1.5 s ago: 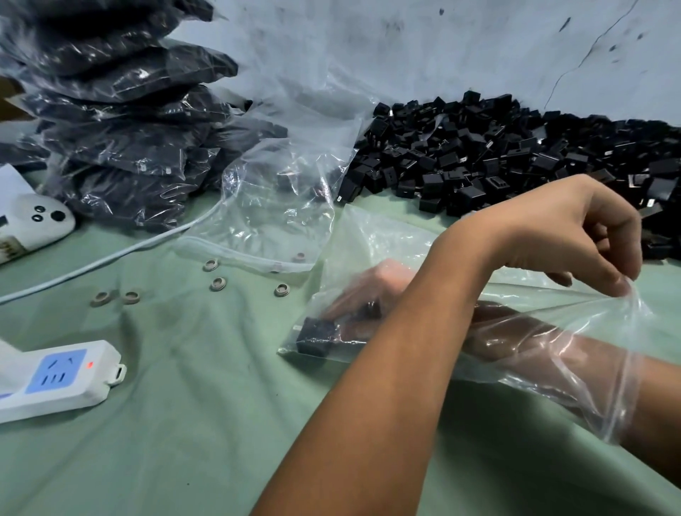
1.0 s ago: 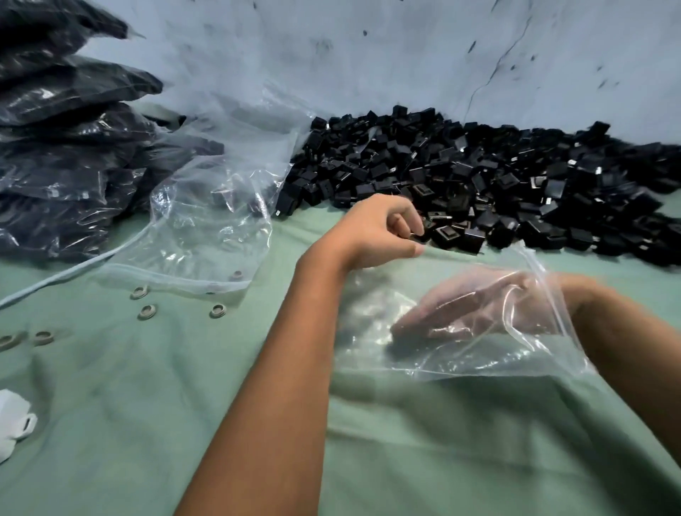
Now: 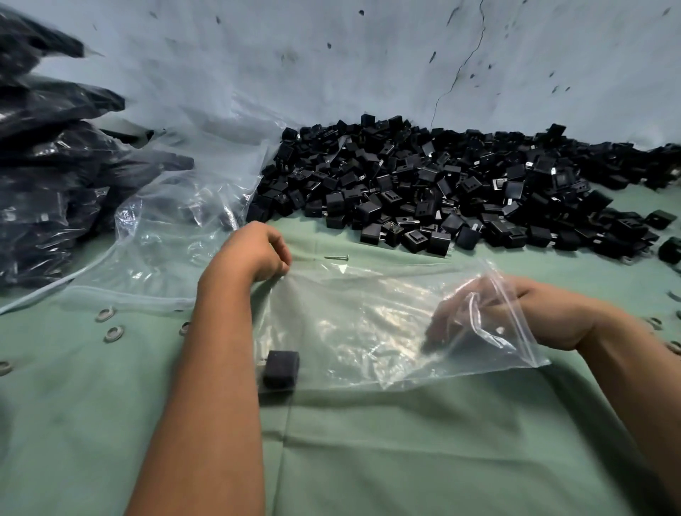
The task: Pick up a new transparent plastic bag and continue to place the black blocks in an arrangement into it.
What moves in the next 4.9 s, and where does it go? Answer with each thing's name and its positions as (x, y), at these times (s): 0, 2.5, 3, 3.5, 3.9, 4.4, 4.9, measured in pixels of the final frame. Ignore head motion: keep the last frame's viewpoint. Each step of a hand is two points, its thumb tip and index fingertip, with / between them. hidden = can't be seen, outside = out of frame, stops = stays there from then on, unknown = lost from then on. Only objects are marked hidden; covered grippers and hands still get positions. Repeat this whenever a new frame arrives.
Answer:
clear zip plastic bag: (394, 328) (367, 311) (361, 305) (345, 311) (356, 325) (354, 316) (361, 315)
black charger block: hidden hidden hidden hidden (476, 234) (437, 252) (379, 289)
left hand: (281, 274)/(287, 267) (430, 233)/(451, 230) (425, 238)/(443, 236) (394, 240)/(406, 239) (418, 269)/(433, 268) (403, 257)/(417, 254) (423, 244)/(441, 241)

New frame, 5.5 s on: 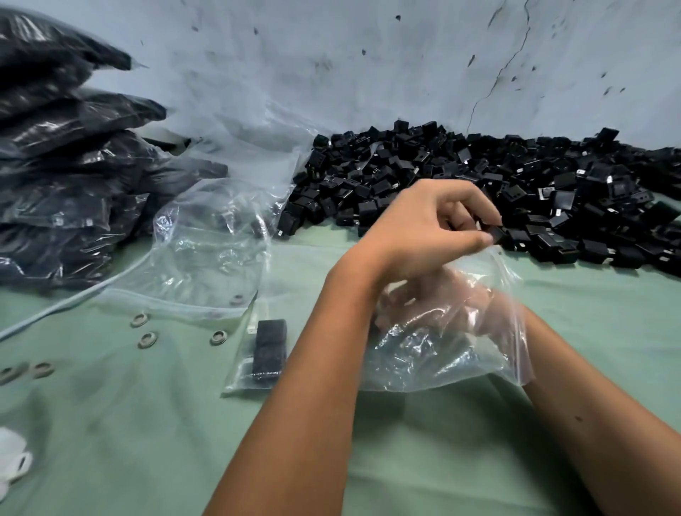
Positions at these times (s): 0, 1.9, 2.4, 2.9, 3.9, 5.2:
clear zip plastic bag: (388, 330) (377, 333) (381, 333) (385, 333) (377, 338) (380, 325)
black charger block: hidden (237, 313) (256, 310) (273, 306) stops
left hand: (478, 243)/(490, 230) (199, 223)/(198, 211) unknown
right hand: (473, 324)/(479, 322) (272, 323)/(265, 300) unknown

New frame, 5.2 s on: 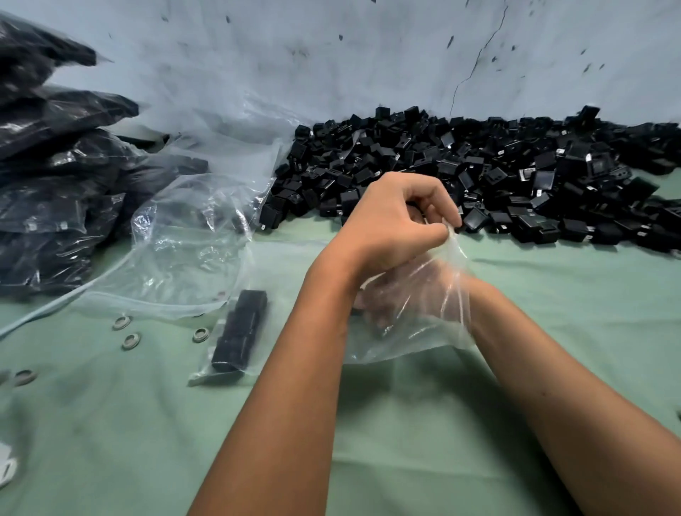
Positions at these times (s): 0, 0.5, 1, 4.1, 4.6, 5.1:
clear zip plastic bag: (362, 314) (365, 309) (374, 298) (380, 306) stops
black charger block: hidden hidden (315, 323) hidden (255, 277) (270, 277)
left hand: (431, 235)/(453, 230) (450, 239)/(465, 232) (405, 216)/(410, 212) (256, 255)/(256, 245) (256, 203)/(261, 219) (292, 224)/(295, 234)

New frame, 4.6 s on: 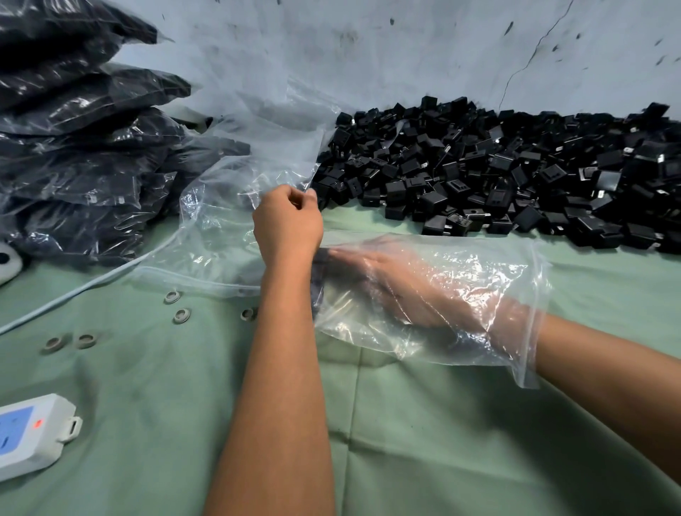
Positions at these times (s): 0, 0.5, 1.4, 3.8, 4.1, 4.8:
clear zip plastic bag: (420, 300) (422, 300) (380, 290) (444, 299) (429, 299) (438, 318)
black charger block: (321, 261) (330, 265) (348, 273) stops
black charger block: hidden hidden hidden (449, 307) (418, 283) (403, 312)
left hand: (306, 188)/(310, 204) (340, 211)/(342, 221) (483, 244)/(479, 252) (504, 185)/(507, 207) (363, 234)/(356, 239) (350, 284)/(354, 274)
right hand: (365, 278)/(332, 242) (375, 280)/(362, 260) (462, 246)/(459, 240) (441, 297)/(444, 296) (432, 292)/(420, 273) (411, 327)/(395, 305)

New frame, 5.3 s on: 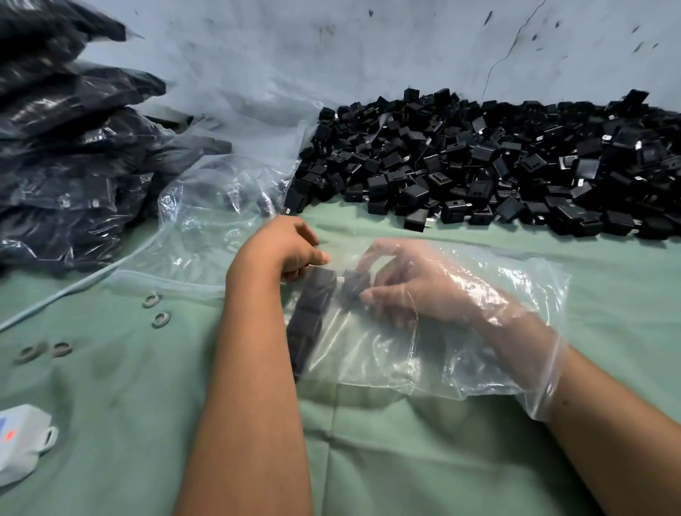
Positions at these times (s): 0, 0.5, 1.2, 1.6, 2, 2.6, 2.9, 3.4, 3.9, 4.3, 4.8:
clear zip plastic bag: (426, 319) (428, 322) (431, 321) (424, 322) (426, 321) (428, 319) (423, 307) (415, 322) (415, 322) (412, 323) (409, 310)
black charger block: (355, 287) (360, 270) (335, 255) (325, 253) (328, 254) hidden hidden hidden hidden hidden hidden
black charger block: (416, 220) (416, 220) (416, 220) (416, 220) (416, 220) (416, 220) (416, 220) (409, 214) (570, 287) (448, 301) (397, 314)
left hand: (326, 263)/(316, 252) (309, 238)/(309, 240) (307, 239)/(308, 241) (239, 193)/(247, 194) (331, 184)/(336, 205) (369, 262)/(345, 227) (368, 266)/(339, 227) (368, 267)/(333, 226) (368, 265)/(333, 227) (368, 264)/(334, 228) (366, 260)/(334, 227)
right hand: (354, 293)/(357, 271) (354, 283)/(369, 274) (357, 271)/(345, 258) (363, 271)/(335, 257) (361, 271)/(328, 259) (364, 276)/(356, 292) (515, 278)/(496, 285) (408, 231)/(411, 219) (543, 285)/(549, 283) (449, 321)/(423, 298) (381, 289)/(415, 320)

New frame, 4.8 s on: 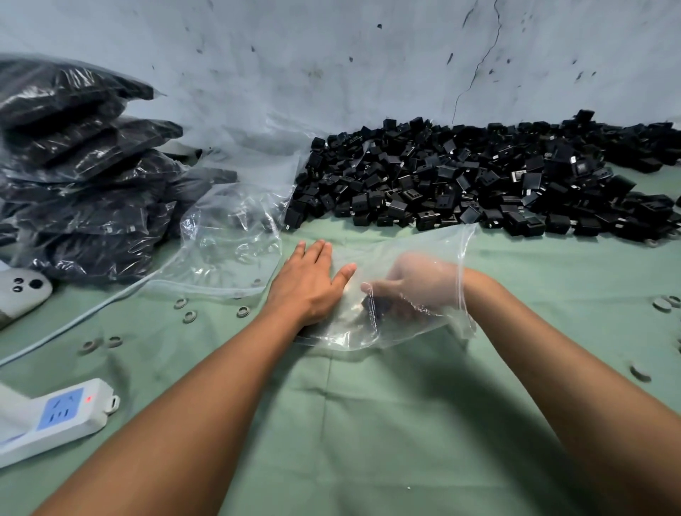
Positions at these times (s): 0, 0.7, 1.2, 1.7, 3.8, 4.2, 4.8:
clear zip plastic bag: (378, 293) (378, 292) (387, 293) (384, 294) (392, 302) (392, 306) (394, 309)
black charger block: (377, 303) (366, 291) (346, 313) (325, 319) hidden hidden hidden
left hand: (351, 263)/(326, 238) (349, 261)/(326, 238) (349, 259)/(327, 239) (327, 237)/(316, 234) (344, 275)/(322, 247) (342, 277)/(316, 249) (343, 278)/(314, 249)
right hand: (363, 284)/(392, 308) (341, 288)/(362, 302) (358, 304)/(357, 304) (338, 314)/(332, 321) (355, 331)/(344, 328) (440, 307)/(431, 325) (429, 234)/(414, 214)

